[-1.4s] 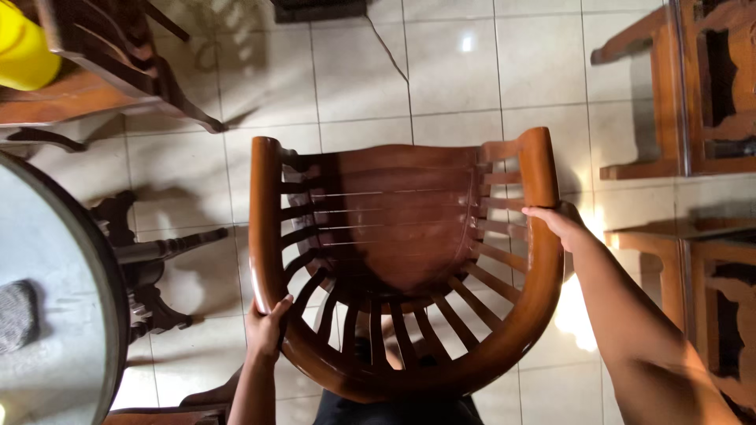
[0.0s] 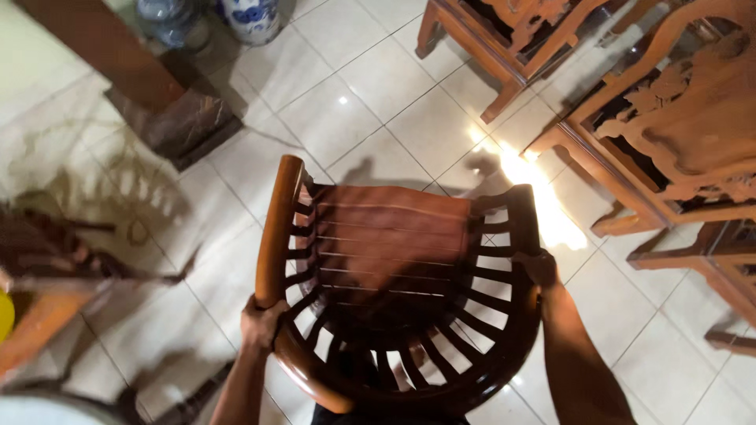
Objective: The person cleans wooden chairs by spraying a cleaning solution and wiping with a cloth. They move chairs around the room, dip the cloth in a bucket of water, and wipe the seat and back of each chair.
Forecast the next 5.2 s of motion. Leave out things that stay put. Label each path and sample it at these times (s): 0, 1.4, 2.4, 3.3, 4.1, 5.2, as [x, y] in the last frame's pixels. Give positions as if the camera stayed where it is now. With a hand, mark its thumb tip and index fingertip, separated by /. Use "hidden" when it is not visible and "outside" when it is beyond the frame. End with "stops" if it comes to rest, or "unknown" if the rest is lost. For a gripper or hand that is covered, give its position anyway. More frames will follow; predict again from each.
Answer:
curved slat-back wooden armchair: [396, 283] [385, 284] [380, 269] [348, 269] stops
left hand: [285, 304]/[272, 294] [287, 238]/[280, 224] [340, 367]/[340, 358] [283, 335]/[287, 330] outside outside
right hand: [510, 254]/[524, 255] [488, 320]/[494, 325] [429, 410]/[414, 367] [329, 405]/[327, 378] outside outside

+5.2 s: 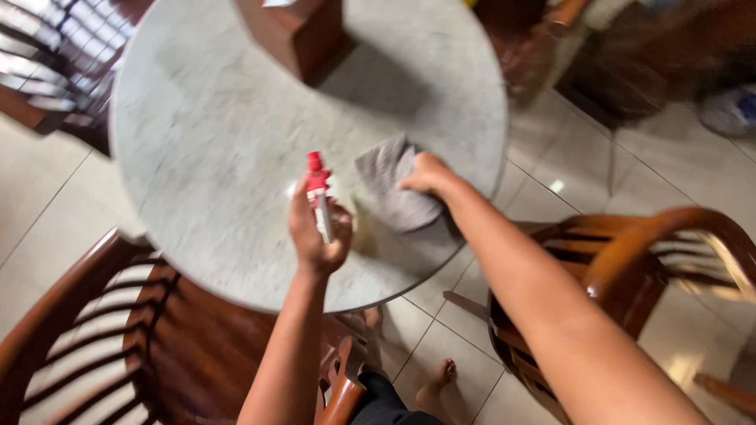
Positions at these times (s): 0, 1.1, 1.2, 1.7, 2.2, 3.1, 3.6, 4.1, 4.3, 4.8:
white spray bottle with red nozzle: [331, 218] outside outside outside outside [459, 384] [453, 373] [463, 386] [458, 379] [470, 389]
gray cleaning cloth: [399, 183] outside outside outside outside outside outside [520, 398] [527, 404] outside
left hand: [348, 215]/[317, 174] outside outside outside outside outside/[497, 409] [496, 411]/[495, 391] [507, 424]/[504, 405] [500, 416]/[500, 394] outside/[514, 406]
right hand: [399, 188]/[411, 170] outside outside outside outside outside [539, 402]/[544, 396] [501, 370]/[509, 362] [539, 389]/[539, 382] outside

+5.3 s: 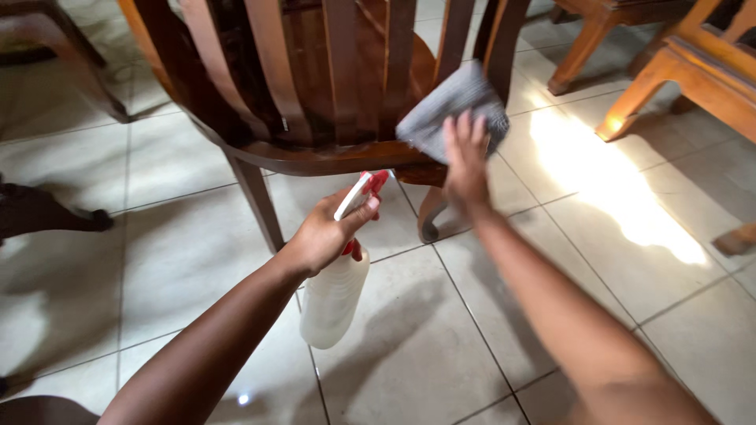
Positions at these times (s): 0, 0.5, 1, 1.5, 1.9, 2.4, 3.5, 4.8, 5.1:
white spray bottle with red nozzle: [339, 269] [331, 276] [334, 260] [335, 266] [339, 256] [358, 256] [394, 252] [351, 268] [336, 268]
gray cleaning cloth: [455, 114] [371, 170] [442, 163] [523, 171] [606, 74] [574, 60] [492, 27] [470, 29] [454, 91]
left hand: [377, 201]/[378, 190] [368, 210]/[365, 198] [374, 189]/[375, 184] [372, 197]/[376, 192] [379, 195]/[373, 200] [410, 201]/[393, 205] [425, 196]/[414, 201] [383, 191]/[379, 193] [369, 193]/[367, 186]
right hand: [465, 154]/[451, 119] [375, 205]/[368, 200] [458, 156]/[454, 142] [540, 147]/[518, 139] [605, 71]/[606, 53] [568, 60]/[581, 38] [468, 75]/[483, 38] [426, 48]/[455, 2] [411, 103]/[424, 72]

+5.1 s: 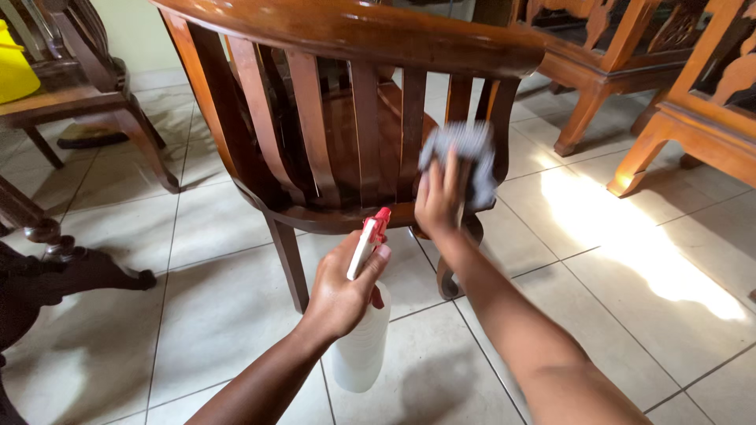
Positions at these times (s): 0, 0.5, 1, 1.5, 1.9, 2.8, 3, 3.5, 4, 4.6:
white spray bottle with red nozzle: [361, 313] [367, 311] [364, 324] [359, 314] [359, 307] [309, 322] [340, 341] [335, 328] [244, 330] [250, 325]
gray cleaning cloth: [461, 159] [451, 169] [512, 121] [414, 162] [417, 150] [357, 207] [454, 205] [479, 209] [331, 217] [396, 215]
left hand: [389, 246]/[388, 240] [396, 246]/[393, 242] [388, 244]/[382, 259] [384, 245]/[381, 243] [384, 243]/[380, 241] [335, 257]/[333, 248] [382, 274]/[385, 259] [365, 254]/[363, 254] [274, 246]/[277, 257] [282, 244]/[287, 256]
right hand: [424, 170]/[434, 145] [445, 178]/[438, 158] [523, 118]/[517, 106] [388, 184]/[402, 149] [413, 181]/[407, 152] [352, 226]/[338, 216] [449, 212]/[437, 202] [486, 214]/[469, 202] [328, 229]/[307, 216] [390, 225]/[372, 212]

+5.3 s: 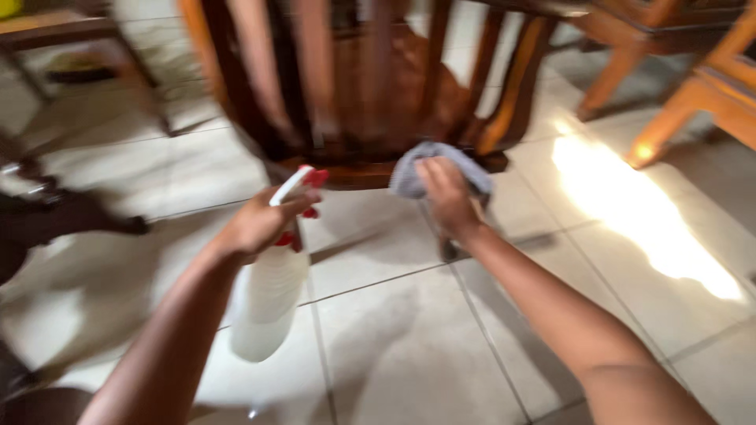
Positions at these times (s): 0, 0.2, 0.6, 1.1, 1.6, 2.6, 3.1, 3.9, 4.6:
white spray bottle with red nozzle: [273, 274] [307, 266] [325, 266] [314, 269] [308, 259] [306, 246] [283, 272] [273, 261] [256, 263]
gray cleaning cloth: [439, 171] [473, 173] [494, 174] [650, 132] [415, 40] [414, 172] [497, 100] [357, 40] [411, 178]
left hand: [313, 200]/[317, 200] [341, 192]/[342, 197] [355, 186]/[359, 179] [345, 207]/[345, 213] [338, 194]/[336, 200] [319, 175]/[321, 174] [312, 195]/[305, 216] [293, 187]/[300, 185] [279, 179]/[277, 194]
right hand: [437, 184]/[424, 165] [470, 187]/[456, 170] [506, 176]/[499, 165] [669, 121]/[663, 100] [394, 78]/[420, 38] [443, 178]/[429, 160] [547, 62]/[509, 46] [359, 92]/[368, 30] [429, 151]/[413, 163]

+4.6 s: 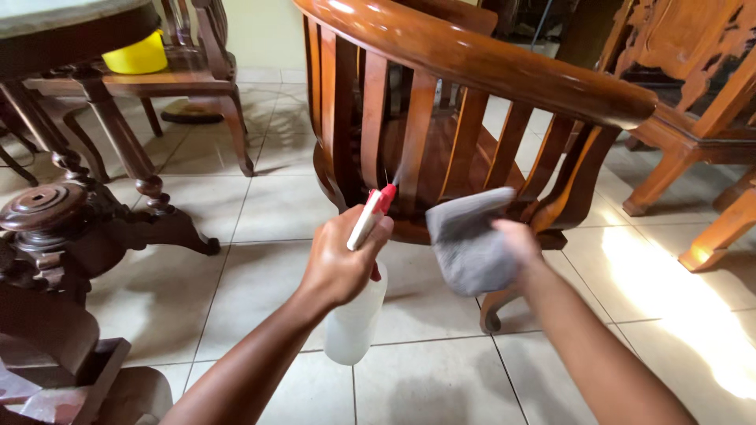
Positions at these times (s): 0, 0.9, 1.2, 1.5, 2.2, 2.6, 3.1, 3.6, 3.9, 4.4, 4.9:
white spray bottle with red nozzle: [358, 286] [341, 279] [343, 272] [345, 276] [340, 268] [315, 261] [308, 264] [305, 262] [316, 281] [331, 238] outside
gray cleaning cloth: [472, 242] [559, 154] [421, 123] [403, 138] [435, 207] [530, 123] [366, 154] [386, 213] [398, 241] [543, 276] outside
left hand: [391, 221]/[381, 234] [371, 216]/[370, 222] [374, 212]/[372, 216] [375, 213]/[374, 217] [362, 204]/[363, 211] [337, 196]/[337, 208] [331, 198]/[335, 197] [329, 200]/[329, 201] [341, 222]/[344, 222] [358, 173]/[354, 183] outside
right hand: [493, 220]/[475, 229] [519, 169]/[549, 144] [389, 151]/[402, 119] [398, 152]/[404, 136] [421, 211]/[441, 195] [461, 136]/[515, 115] [348, 161]/[347, 128] [368, 228]/[360, 193] [390, 266]/[380, 232] [549, 285]/[538, 262] outside

